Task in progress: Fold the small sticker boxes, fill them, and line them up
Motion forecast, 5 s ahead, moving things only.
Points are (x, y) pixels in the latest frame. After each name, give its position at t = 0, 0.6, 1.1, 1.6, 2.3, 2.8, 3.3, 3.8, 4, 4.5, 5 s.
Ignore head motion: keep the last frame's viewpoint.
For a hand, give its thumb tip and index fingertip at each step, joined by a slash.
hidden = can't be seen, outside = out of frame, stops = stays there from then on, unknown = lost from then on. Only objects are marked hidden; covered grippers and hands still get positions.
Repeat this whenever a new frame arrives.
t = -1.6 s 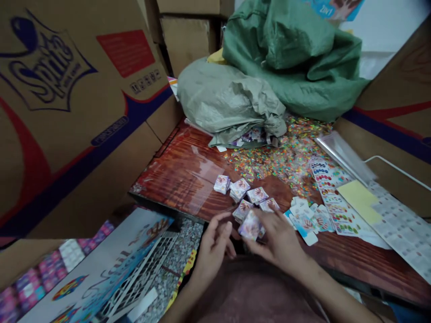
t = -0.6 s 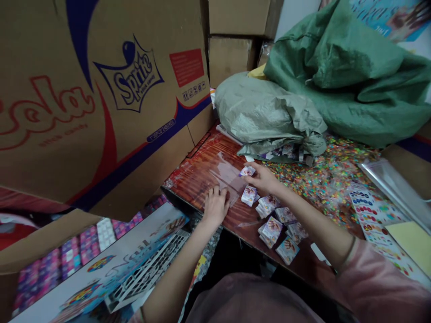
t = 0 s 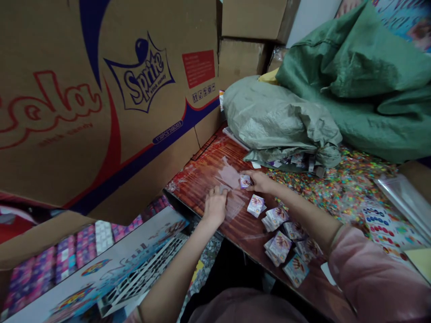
small white and purple sticker box: (245, 180) (239, 178) (232, 182) (232, 172) (224, 173) stops
small white and purple sticker box: (256, 205) (256, 205) (256, 205) (256, 205) (255, 206) (249, 201) (230, 178) stops
left hand: (220, 198)/(226, 193) (221, 190)/(221, 189) (219, 190)/(221, 190) (223, 195)/(225, 194) (224, 194)/(225, 194) (222, 192)/(223, 191) stops
right hand: (247, 189)/(240, 174) (244, 184)/(245, 181) (242, 190)/(237, 183) (237, 179)/(237, 174) (264, 212)/(245, 202) (254, 209)/(249, 199) (230, 186)/(233, 176) (232, 186)/(233, 179) (230, 187)/(234, 178) (261, 211)/(252, 205) (248, 208)/(246, 196)

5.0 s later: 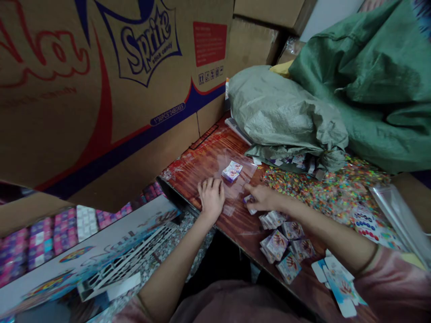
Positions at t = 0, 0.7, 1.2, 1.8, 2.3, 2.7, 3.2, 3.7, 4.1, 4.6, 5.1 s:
small white and purple sticker box: (251, 204) (250, 173) (240, 165) (236, 167) (235, 165) (236, 162) stops
small white and purple sticker box: (274, 218) (274, 218) (274, 218) (274, 218) (274, 218) (274, 218) (271, 221) (230, 188) (229, 181) (226, 181) (225, 174)
right hand: (247, 204)/(245, 192) (251, 180)/(247, 169) (243, 171)/(245, 168) (243, 173)/(243, 169) (242, 169)/(241, 167) (289, 219)/(265, 206) (283, 223)/(272, 217) (232, 194)/(229, 181) (230, 187)/(228, 180) (229, 188)/(224, 181) (226, 182)/(228, 176)

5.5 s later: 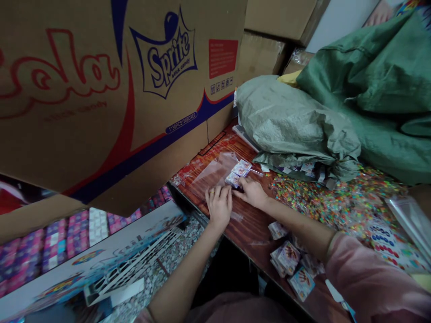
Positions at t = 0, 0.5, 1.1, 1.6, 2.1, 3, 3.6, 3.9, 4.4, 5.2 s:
small white and purple sticker box: (277, 231) (277, 231) (279, 229) (238, 200) (231, 194) (228, 187) stops
small white and purple sticker box: (288, 257) (288, 257) (288, 257) (288, 257) (288, 257) (288, 257) (270, 240) (235, 207) (229, 200) (222, 195)
left hand: (230, 191)/(231, 188) (226, 196)/(228, 186) (227, 198)/(222, 187) (223, 202)/(222, 201) (222, 203)/(222, 202) (224, 205)/(219, 199) (224, 207)/(221, 204) (221, 208)/(222, 208) stops
right hand: (235, 190)/(238, 184) (250, 188)/(248, 188) (289, 235)/(270, 225) (240, 208)/(238, 193) (233, 202)/(231, 194) (276, 234)/(260, 232) (279, 250)/(265, 234) (239, 216)/(233, 202) (231, 208)/(228, 200) (228, 206)/(222, 197)

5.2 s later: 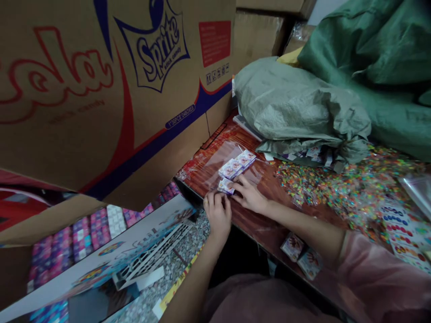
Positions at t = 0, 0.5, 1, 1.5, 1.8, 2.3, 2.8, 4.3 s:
small white and purple sticker box: (242, 161) (242, 161) (242, 161) (242, 161) (242, 161) (243, 165) (237, 154) (237, 154)
small white and purple sticker box: (227, 170) (227, 170) (227, 170) (227, 170) (225, 168) (223, 168) (225, 166) (217, 161)
small white and purple sticker box: (227, 186) (219, 182) (217, 180) (216, 180) (215, 178) (214, 175) stops
clear plastic wrapper: (229, 168) (229, 168) (230, 172) (231, 172) (234, 172) (231, 178) (230, 175) (231, 173)
left hand: (225, 197)/(227, 196) (225, 196)/(226, 195) (222, 191)/(221, 191) (236, 195)/(230, 176) (228, 187)/(230, 172) (211, 191)/(224, 173) (226, 182)/(229, 167) (214, 186)/(211, 178)
right hand: (233, 195)/(227, 188) (229, 192)/(225, 186) (244, 185)/(238, 186) (249, 178)/(246, 179) (250, 172)/(248, 172) (253, 178)/(250, 178) (252, 178)/(241, 173) (231, 190)/(217, 185)

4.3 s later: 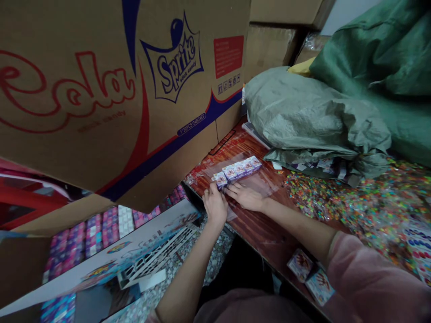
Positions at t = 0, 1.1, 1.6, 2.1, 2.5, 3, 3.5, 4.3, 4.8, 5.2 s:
small white and purple sticker box: (316, 243) (316, 243) (316, 243) (316, 243) (316, 243) (316, 243) (316, 243) (325, 238) (320, 240) (309, 218)
clear plastic wrapper: (237, 181) (236, 189) (235, 189) (238, 180) (242, 191) stops
left hand: (219, 193)/(217, 185) (220, 207)/(221, 194) (221, 205)/(221, 193) (219, 204)/(220, 192) (217, 208)/(220, 196) (219, 208)/(221, 196) (229, 210)/(225, 202) (240, 206)/(234, 195) (247, 198)/(244, 186) (242, 190)/(239, 184)
right hand: (237, 198)/(223, 192) (252, 181)/(248, 178) (253, 183)/(246, 176) (229, 198)/(219, 194) (241, 187)/(232, 180) (251, 181)/(242, 173) (261, 190)/(256, 187) (329, 252)/(316, 224) (330, 252)/(312, 231) (310, 229)/(303, 208)

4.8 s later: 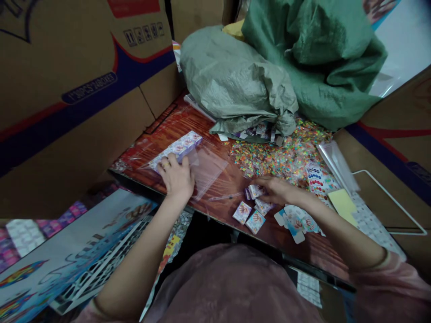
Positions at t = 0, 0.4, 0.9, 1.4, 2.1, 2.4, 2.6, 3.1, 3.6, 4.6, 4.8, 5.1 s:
small white and purple sticker box: (255, 191) (245, 176) (195, 150) (192, 146) (190, 147) hidden hidden hidden hidden hidden hidden hidden
small white and purple sticker box: hidden (257, 193) (257, 193) (257, 193) (257, 193) (257, 193) (254, 190) (194, 156) (184, 145) hidden hidden hidden
small white and purple sticker box: (264, 205) (264, 205) (264, 205) (264, 205) (264, 205) (264, 205) (264, 205) hidden hidden (217, 173) (185, 151) (180, 147)
left hand: (192, 172)/(186, 161) (185, 165)/(183, 160) (180, 149)/(181, 149) (184, 156)/(186, 154) (186, 159)/(187, 158) (187, 159)/(187, 157) (188, 159)/(187, 157) (183, 157)/(185, 156) (182, 159)/(185, 157) (181, 160)/(182, 160) stops
right hand: (261, 198)/(250, 186) (245, 185)/(240, 169) (190, 154)/(190, 148) (188, 142)/(191, 139) (190, 145)/(189, 141) (236, 176)/(235, 176) (256, 199)/(247, 186) (197, 155)/(204, 155) (181, 144)/(181, 142) (219, 171)/(222, 167) (190, 156)/(195, 156) (178, 149)/(176, 148)

